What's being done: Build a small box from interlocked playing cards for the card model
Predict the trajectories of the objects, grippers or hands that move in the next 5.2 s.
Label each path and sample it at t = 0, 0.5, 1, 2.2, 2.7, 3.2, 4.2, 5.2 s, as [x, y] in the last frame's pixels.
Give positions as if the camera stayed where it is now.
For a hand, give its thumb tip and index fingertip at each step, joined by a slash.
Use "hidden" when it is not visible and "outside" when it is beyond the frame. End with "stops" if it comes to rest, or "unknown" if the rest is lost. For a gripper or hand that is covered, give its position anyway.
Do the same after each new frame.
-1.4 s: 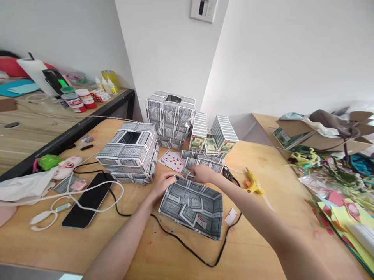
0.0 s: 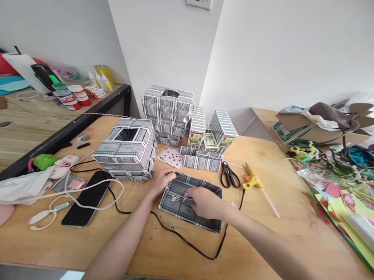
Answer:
open tray of woven playing cards: [191, 202] [191, 202] [190, 203] [188, 198] [179, 182] [118, 127] [113, 130] [113, 130]
bunch of small folded card pieces: [186, 200] [202, 169] [202, 170] [204, 172] [206, 170] stops
red diamonds playing card: [172, 158] [172, 158] [172, 158] [172, 158] [172, 158] [172, 158] [175, 158] [195, 164]
left hand: [176, 176]/[182, 176] [174, 178]/[182, 175] [175, 177]/[182, 177] [171, 173]/[177, 172] [138, 152]/[148, 148] [87, 134]/[94, 118] [178, 166]/[171, 153] [178, 162]/[179, 159]
right hand: [194, 204]/[189, 201] [204, 175]/[202, 170] [208, 173]/[207, 160] [204, 163]/[202, 164] unknown

